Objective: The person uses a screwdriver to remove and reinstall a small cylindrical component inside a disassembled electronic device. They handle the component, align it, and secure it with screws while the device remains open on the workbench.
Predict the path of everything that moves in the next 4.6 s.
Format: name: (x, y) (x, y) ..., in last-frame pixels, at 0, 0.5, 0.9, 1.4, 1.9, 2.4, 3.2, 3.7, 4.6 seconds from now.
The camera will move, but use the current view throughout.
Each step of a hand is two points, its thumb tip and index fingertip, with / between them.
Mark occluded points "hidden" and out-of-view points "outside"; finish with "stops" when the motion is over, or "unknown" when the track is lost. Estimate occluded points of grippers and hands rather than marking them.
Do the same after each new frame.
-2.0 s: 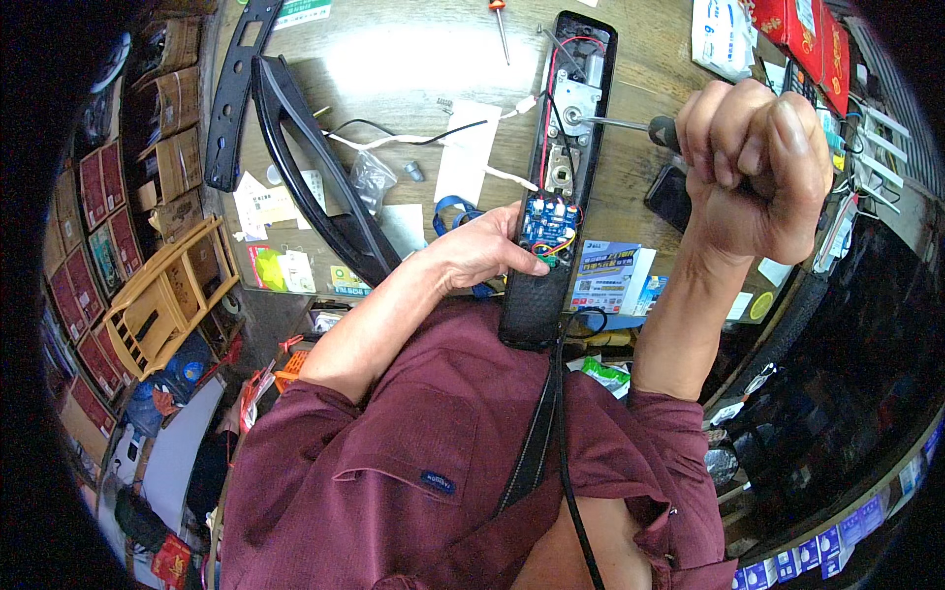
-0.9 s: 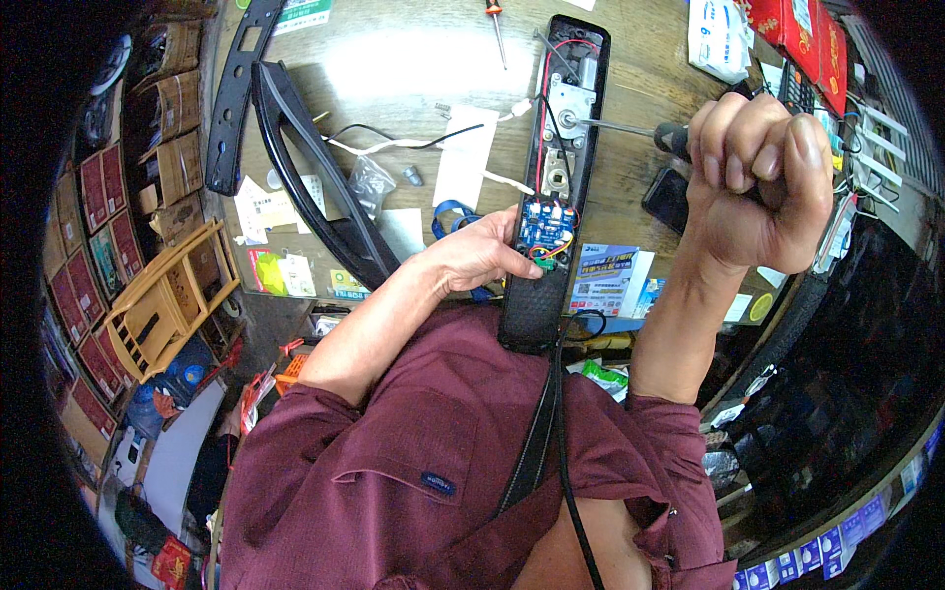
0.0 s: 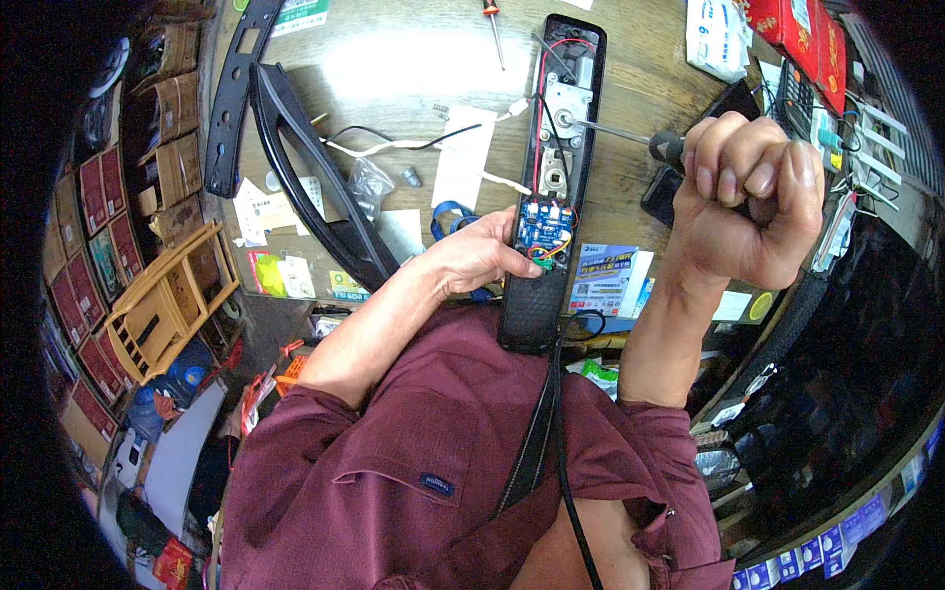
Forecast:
long screwdriver with black handle: (661, 145) (663, 146) (665, 146) (696, 166) (700, 181) (696, 177) (690, 181) (700, 180) (708, 184)
right hand: (805, 160)/(764, 175) (809, 158)/(766, 182) (811, 152)/(769, 175) (870, 232)/(819, 243) (875, 243)/(829, 256) (872, 244)/(820, 259) (868, 244)/(816, 254) (882, 251)/(828, 254) (860, 292)/(857, 244)

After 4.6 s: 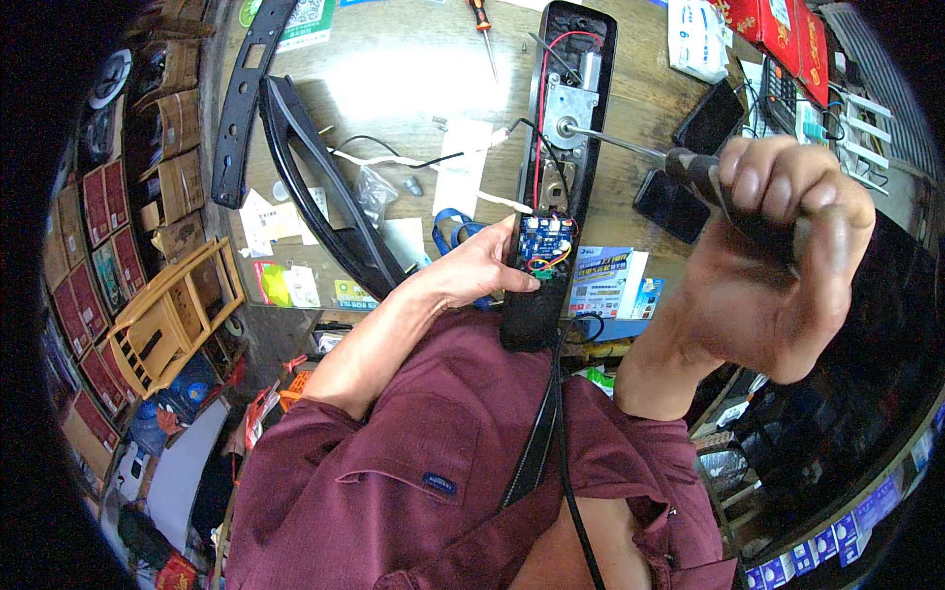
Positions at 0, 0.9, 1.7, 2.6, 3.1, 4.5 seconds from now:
long screwdriver with black handle: (681, 164) (671, 160) (676, 177) (685, 189) (681, 184) (696, 184)
right hand: (833, 244)/(823, 200) (839, 184)/(792, 218) (841, 234)/(794, 256) (833, 249)/(798, 267) (853, 249)/(797, 269) (858, 268)/(816, 283)

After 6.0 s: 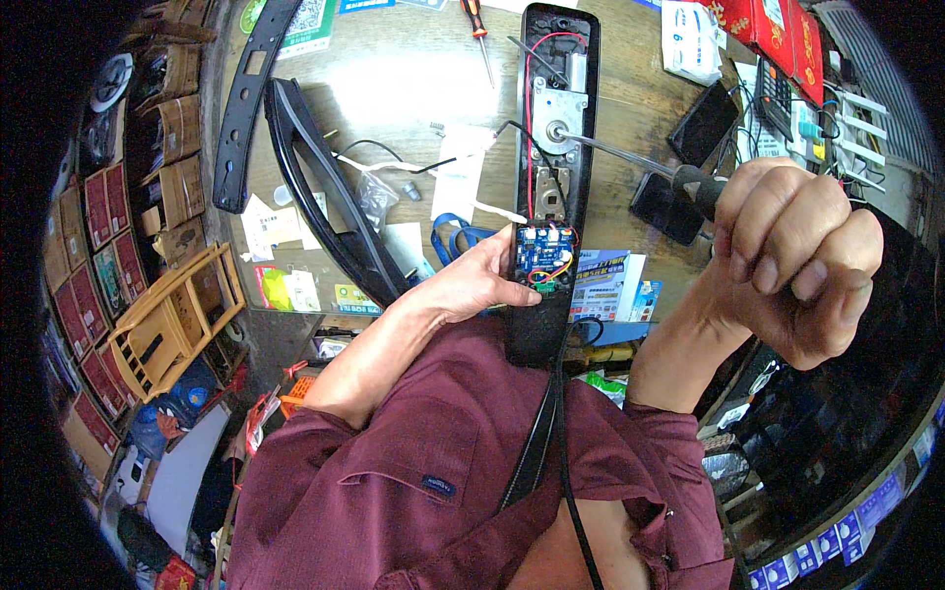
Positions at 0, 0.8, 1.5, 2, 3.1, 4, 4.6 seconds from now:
long screwdriver with black handle: (688, 183) (684, 193) (692, 193) (699, 187) (698, 182) (701, 189) (708, 180)
left hand: (542, 305)/(563, 237) (538, 309)/(565, 243) (542, 241)/(563, 242) (548, 266)/(566, 242) (529, 284)/(559, 249) stops
right hand: (856, 304)/(812, 291) (844, 324)/(808, 304) (850, 342)/(814, 322) (868, 356)/(835, 328) (856, 334)/(830, 323) (853, 345)/(827, 328) (885, 319)/(836, 309)

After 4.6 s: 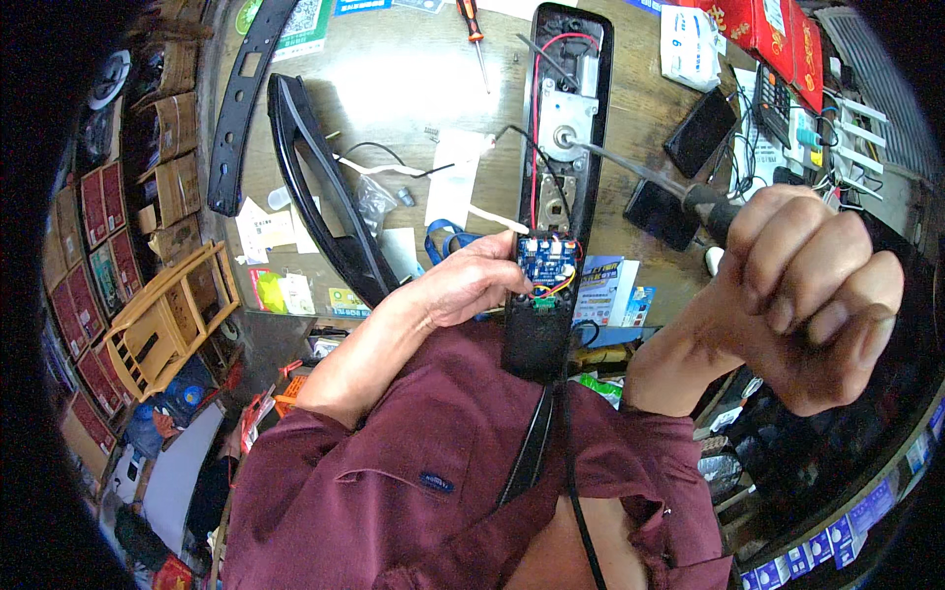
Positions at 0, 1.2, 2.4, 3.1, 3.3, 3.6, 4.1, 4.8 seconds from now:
long screwdriver with black handle: (701, 202) (702, 207) (706, 191) (724, 213) (730, 227) (801, 254) (641, 211) (631, 190)
right hand: (873, 348)/(825, 335) (882, 300)/(827, 310) (884, 382)/(848, 329) (862, 473)/(855, 377) (841, 496)/(846, 406) unknown

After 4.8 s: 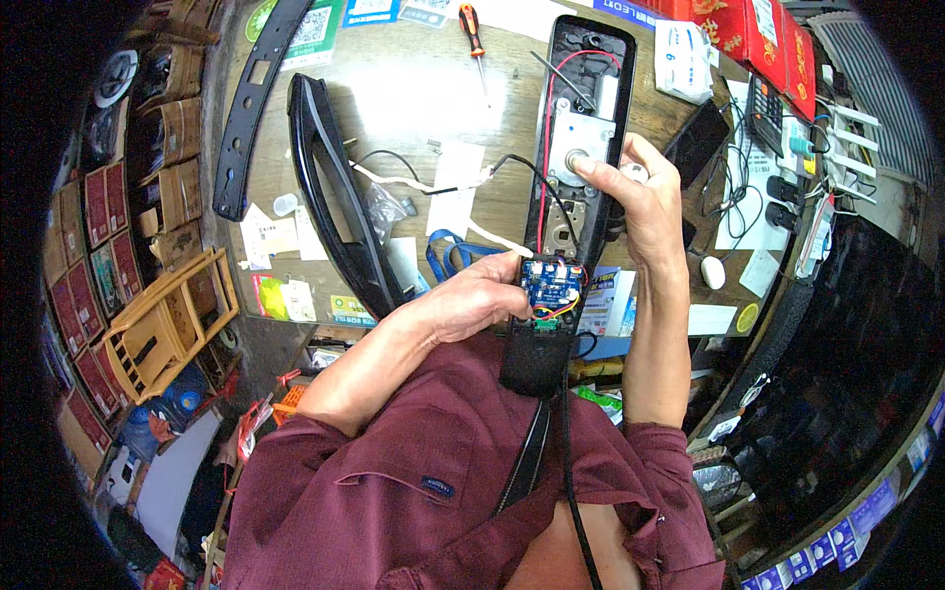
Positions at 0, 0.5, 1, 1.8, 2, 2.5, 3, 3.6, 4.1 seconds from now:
long screwdriver with black handle: (626, 199) (623, 196) (817, 280) (738, 238) (721, 238) (706, 222) (701, 205) stops
left hand: (524, 315)/(566, 276) (525, 313)/(566, 272) (526, 313)/(566, 275) (527, 315)/(568, 276) (525, 316)/(566, 276) (543, 312)/(566, 274) stops
right hand: (581, 163)/(586, 147) (580, 160)/(587, 143) (915, 365)/(886, 353) (917, 337)/(863, 324) (910, 392)/(855, 317) (921, 357)/(854, 305) (918, 307)/(842, 291) (912, 284)/(828, 300) (873, 360)/(825, 328)

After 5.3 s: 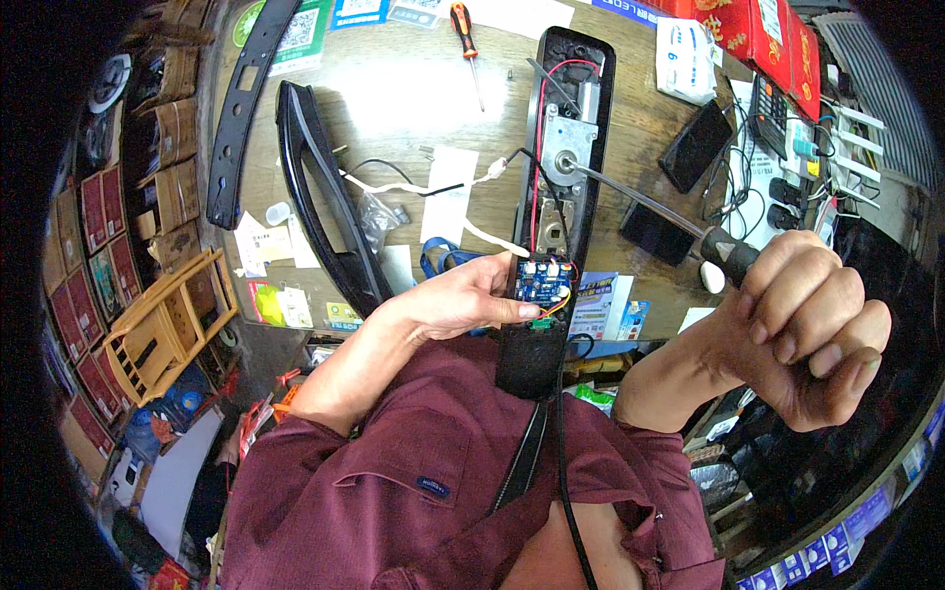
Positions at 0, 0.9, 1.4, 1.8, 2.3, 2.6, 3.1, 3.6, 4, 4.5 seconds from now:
long screwdriver with black handle: (718, 246) (722, 241) (727, 249) (734, 253) (741, 258) (793, 316) (666, 300) (600, 328) (596, 332) (607, 339)
left hand: (538, 317)/(556, 282) (531, 321)/(554, 280) (527, 320)/(553, 277) (524, 318)/(551, 277) (527, 319)/(555, 277) (529, 318)/(558, 274) (531, 314)/(557, 270) (537, 297)/(561, 267) (541, 285)/(564, 261) (553, 280)/(569, 264)
right hand: (861, 382)/(823, 365) (858, 387)/(830, 364) (872, 350)/(831, 353) (868, 349)/(825, 355) (864, 389)/(825, 377) (864, 460)/(842, 429) (642, 254)/(651, 266) (577, 301)/(577, 304) (575, 307)/(576, 306) (587, 318)/(586, 309)

